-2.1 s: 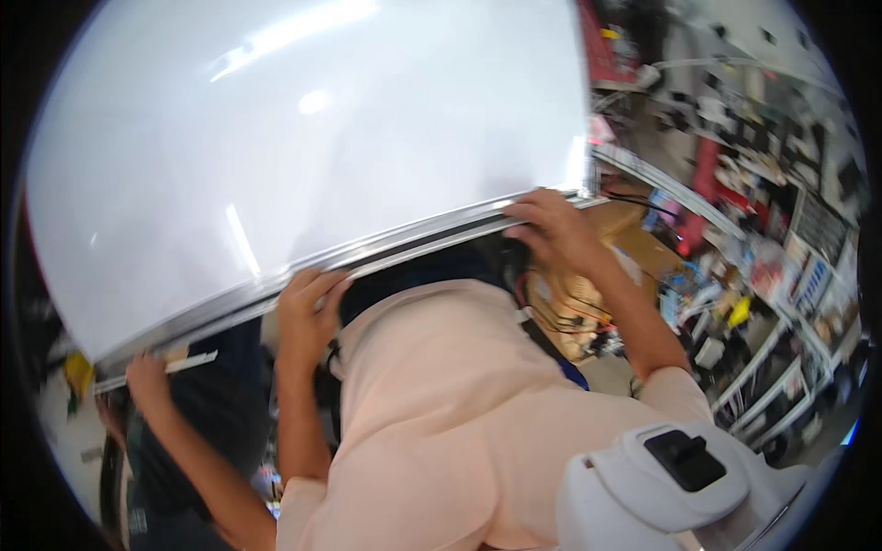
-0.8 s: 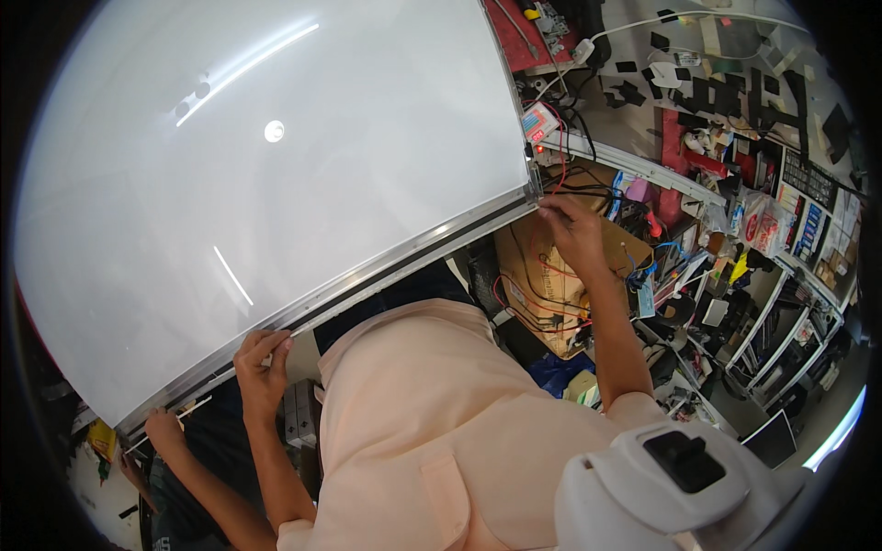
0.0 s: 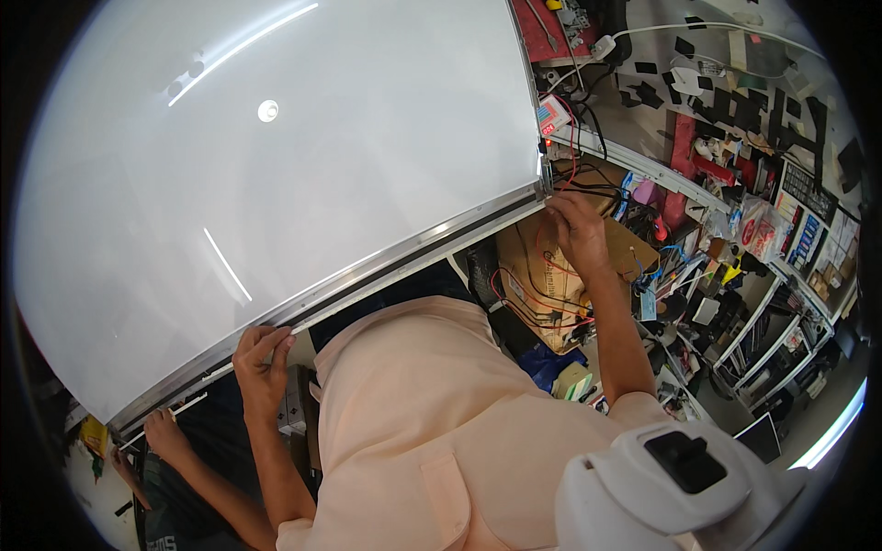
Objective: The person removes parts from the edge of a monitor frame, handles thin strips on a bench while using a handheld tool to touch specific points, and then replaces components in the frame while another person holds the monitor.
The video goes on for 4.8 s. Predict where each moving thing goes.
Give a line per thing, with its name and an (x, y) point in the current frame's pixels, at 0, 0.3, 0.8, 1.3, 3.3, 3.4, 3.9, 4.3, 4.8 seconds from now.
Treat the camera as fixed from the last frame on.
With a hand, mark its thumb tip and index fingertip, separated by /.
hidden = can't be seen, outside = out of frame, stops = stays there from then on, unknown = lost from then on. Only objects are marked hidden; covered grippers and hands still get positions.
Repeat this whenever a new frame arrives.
left hand: (288, 338)/(284, 327) (283, 341)/(279, 330) (285, 342)/(281, 331) (284, 343)/(282, 333) (281, 338)/(278, 327) (283, 338)/(279, 327) (333, 318)/(323, 312) (337, 314)/(330, 309) (359, 310)/(350, 301)
right hand: (555, 212)/(552, 201) (554, 214)/(545, 202) (552, 213)/(544, 201) (552, 212)/(549, 200) (547, 217)/(551, 206) (545, 219)/(551, 207) (525, 228)/(549, 208) (525, 226)/(545, 205) (549, 214)/(549, 202)

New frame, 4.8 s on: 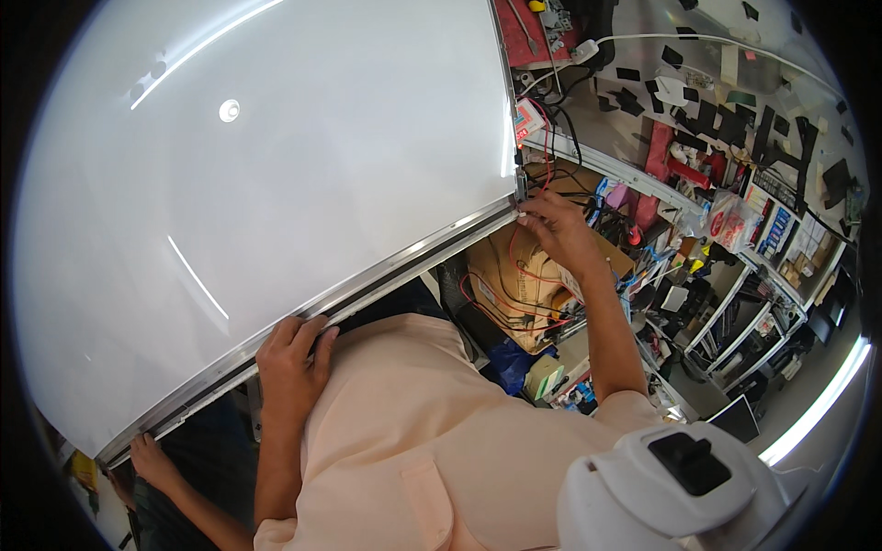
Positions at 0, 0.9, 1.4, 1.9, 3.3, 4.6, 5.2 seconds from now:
thin white LED strip: (350, 309) (362, 299) (358, 296) (357, 294) (344, 280) (358, 298) (358, 293)
left hand: (331, 329)/(322, 320) (380, 295)/(370, 292) (378, 291)/(370, 290) (378, 287)/(369, 284) (374, 275)/(365, 271) (370, 288)/(365, 287) (363, 291)/(366, 288)
right hand: (522, 219)/(522, 207) (527, 224)/(519, 208) (525, 218)/(514, 206) (521, 208)/(513, 202) (512, 216)/(497, 210) (493, 225)/(484, 214) (495, 217)/(490, 211)

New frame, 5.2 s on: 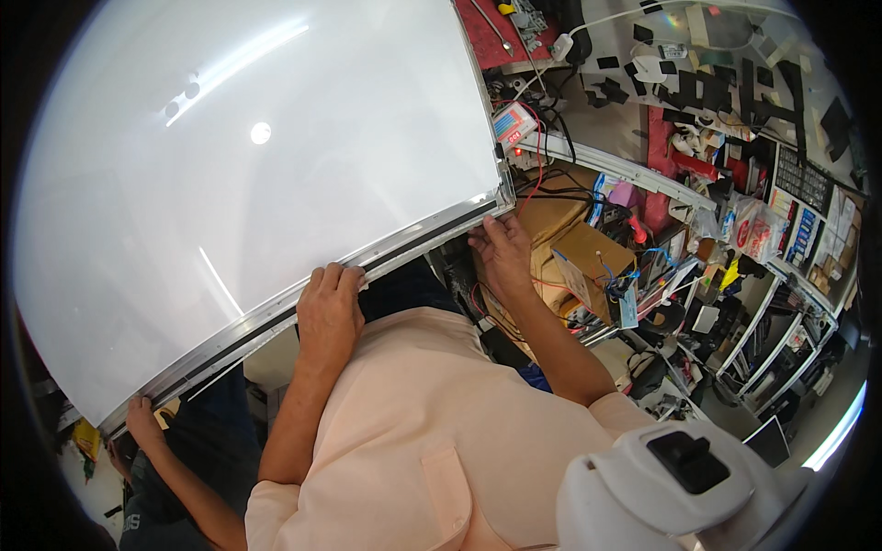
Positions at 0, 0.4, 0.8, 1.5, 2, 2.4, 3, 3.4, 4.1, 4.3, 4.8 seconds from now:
right hand: (488, 217)/(485, 212) (487, 214)/(484, 208) (504, 208)/(502, 201) (510, 199)/(507, 195) stops

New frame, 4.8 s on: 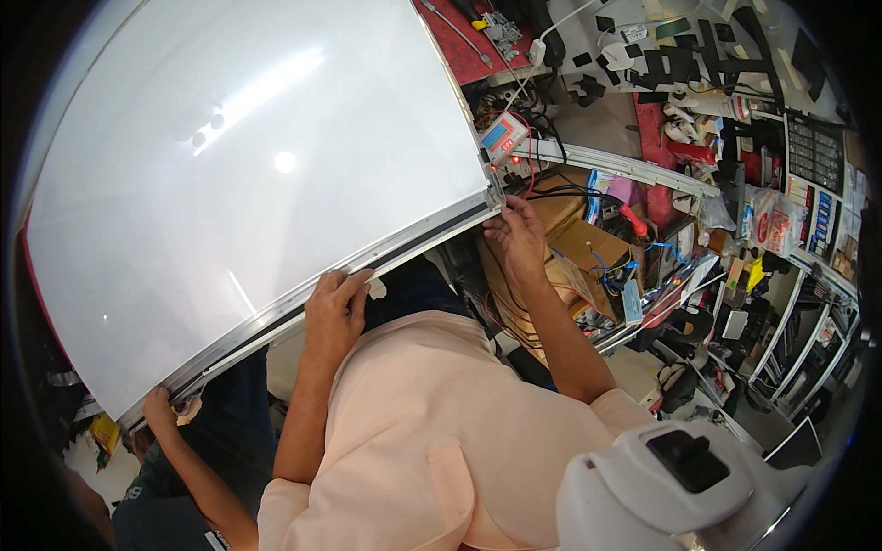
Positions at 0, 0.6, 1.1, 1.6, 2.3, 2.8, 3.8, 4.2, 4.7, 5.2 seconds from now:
thin white LED strip: (356, 285) (357, 288) (346, 317) (331, 279) (335, 274) stops
left hand: (365, 286)/(367, 271) (371, 289)/(370, 278) (350, 320)/(348, 308) (332, 283)/(328, 269) (341, 278)/(336, 269) stops
right hand: (506, 207)/(504, 198) (498, 211)/(500, 203) (484, 227)/(487, 218) (482, 225)/(486, 217) (491, 211)/(495, 202) stops

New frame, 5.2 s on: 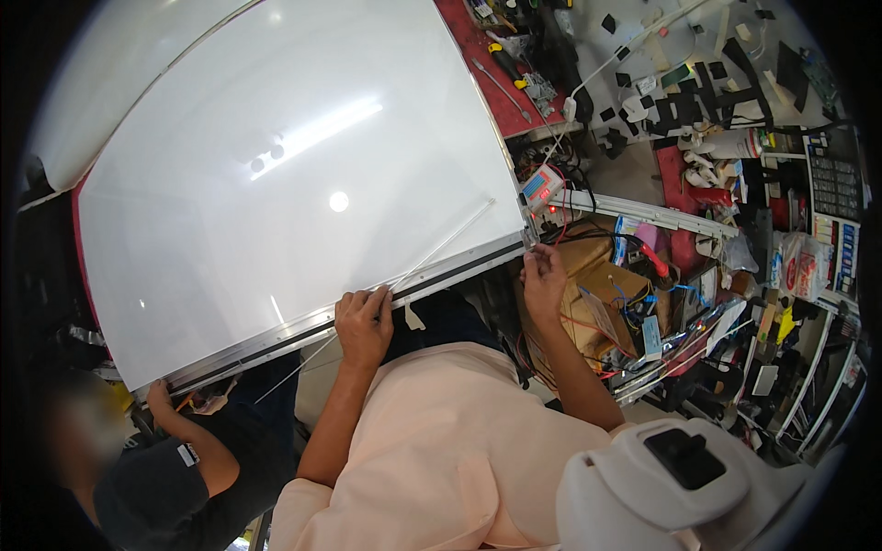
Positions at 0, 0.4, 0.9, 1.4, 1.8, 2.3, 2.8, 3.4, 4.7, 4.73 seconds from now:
thin white LED strip: (383, 295) (381, 289) (377, 290) (384, 288) (382, 278) (380, 259) (384, 250) (397, 299) (385, 333) (385, 333)
left hand: (386, 295)/(383, 286) (386, 293)/(387, 283) (387, 292)/(389, 280) (383, 294)/(385, 278) (370, 278)/(361, 263) (364, 250)/(342, 237) (368, 238)/(349, 222) (381, 286)/(365, 270) (555, 353)/(550, 346) (559, 361)/(556, 351)
right hand: (526, 254)/(531, 246) (523, 264)/(529, 255) (513, 299)/(521, 288) (518, 316)/(528, 306) (531, 335)/(540, 324) (618, 370)/(626, 370) (670, 358)/(674, 360) (695, 291)/(703, 279) (605, 397)/(615, 391) (608, 395)/(619, 389)

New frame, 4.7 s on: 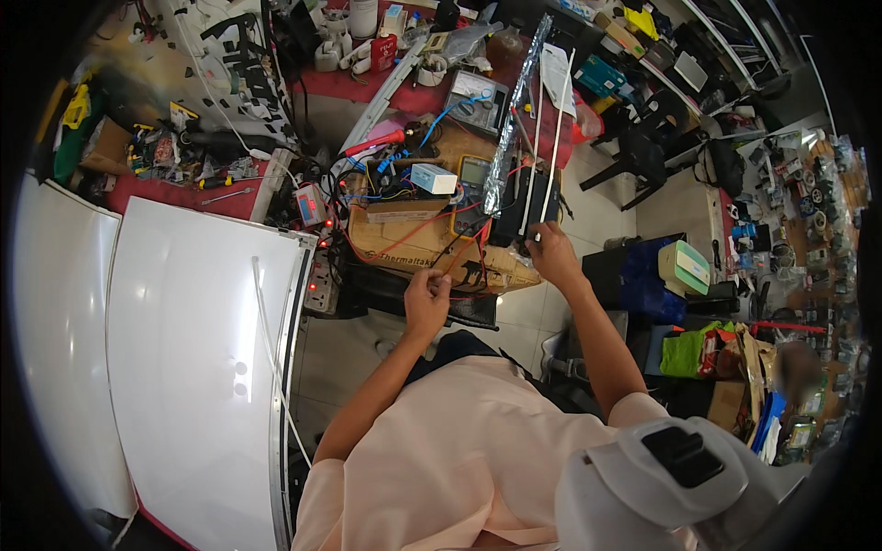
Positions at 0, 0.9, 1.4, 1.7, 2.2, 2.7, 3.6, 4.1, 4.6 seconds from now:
gray test probe with red tip: hidden hidden hidden (507, 196) (511, 218) (507, 215) (540, 199) (538, 206) (537, 206)
gray test probe with black tip: hidden hidden hidden hidden (525, 244) (496, 241) (494, 271) (500, 265) (500, 265)
left hand: (446, 276)/(439, 273) (507, 188)/(496, 185) (502, 191)/(488, 189) (517, 221)/(500, 204) (527, 259)/(518, 250) (533, 232)/(521, 234) (517, 250)/(510, 249) stops
right hand: (530, 244)/(532, 230) (513, 156)/(501, 150) (521, 125)/(509, 124) (523, 123)/(513, 118) (536, 233)/(518, 230) (524, 242)/(513, 241) (531, 219)/(527, 224) stops

